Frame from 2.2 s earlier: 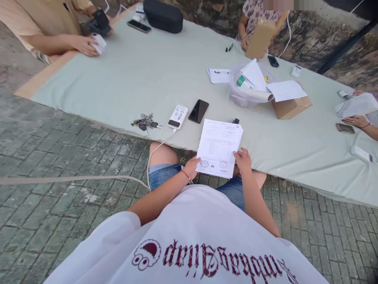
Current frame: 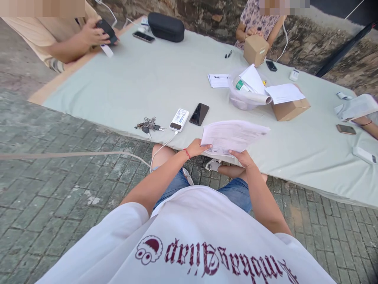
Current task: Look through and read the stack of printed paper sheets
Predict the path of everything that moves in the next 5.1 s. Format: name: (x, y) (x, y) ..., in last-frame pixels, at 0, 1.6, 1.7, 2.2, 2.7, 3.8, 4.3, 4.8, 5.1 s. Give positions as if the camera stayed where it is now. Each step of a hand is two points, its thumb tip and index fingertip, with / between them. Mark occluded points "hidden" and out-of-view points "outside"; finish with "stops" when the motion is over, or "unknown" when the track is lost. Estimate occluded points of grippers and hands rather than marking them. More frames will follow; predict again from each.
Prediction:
stack of printed paper sheets: (230, 138) (223, 157) (224, 157) (225, 158) (227, 156) (229, 159) (228, 157) (226, 160) (225, 164)
right hand: (229, 151)/(230, 144) (242, 159)/(239, 153) (239, 158)/(238, 152) (236, 163)/(233, 156) (239, 153)/(236, 149) (248, 134)/(248, 138) (249, 146)/(244, 145) (246, 153)/(239, 151) (245, 156)/(239, 154)

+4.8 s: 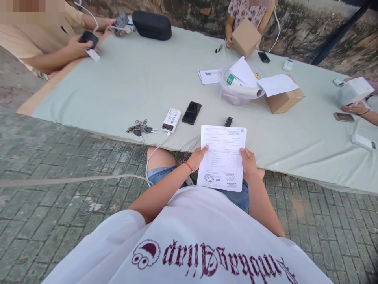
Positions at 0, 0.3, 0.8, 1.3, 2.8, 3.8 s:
stack of printed paper sheets: (221, 157) (221, 161) (229, 136) (230, 132) (223, 148) (222, 149)
left hand: (210, 145)/(215, 148) (210, 152)/(215, 151) (212, 135)/(217, 134) (209, 137)/(214, 137) (206, 162)/(210, 157) (207, 163)/(210, 160)
right hand: (241, 148)/(235, 147) (240, 152)/(235, 150) (247, 143)/(242, 139) (246, 141)/(242, 140) (240, 147)/(239, 150) (239, 151)/(237, 154)

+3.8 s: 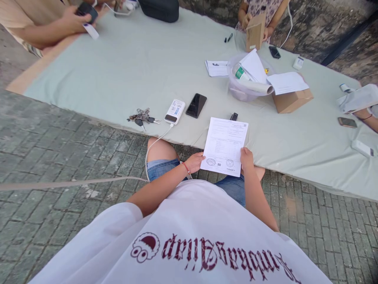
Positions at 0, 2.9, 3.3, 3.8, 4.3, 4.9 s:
stack of printed paper sheets: (224, 146) (227, 155) (228, 154) (227, 156) (231, 155) (229, 154)
left hand: (209, 158)/(211, 156) (212, 151)/(211, 153) (211, 134)/(210, 141) (212, 137)/(210, 144) (217, 140)/(217, 146) (213, 138)/(212, 145)
right hand: (241, 148)/(239, 152) (245, 156)/(243, 160) (246, 159)/(243, 161) (247, 158)/(243, 160) (251, 155)/(247, 156) (249, 154)/(245, 157)

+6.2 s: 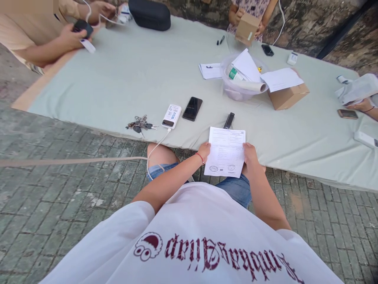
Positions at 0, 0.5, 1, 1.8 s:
right hand: (243, 143)/(241, 145) (249, 146)/(248, 148) (256, 149)/(255, 151) (227, 118)/(227, 115)

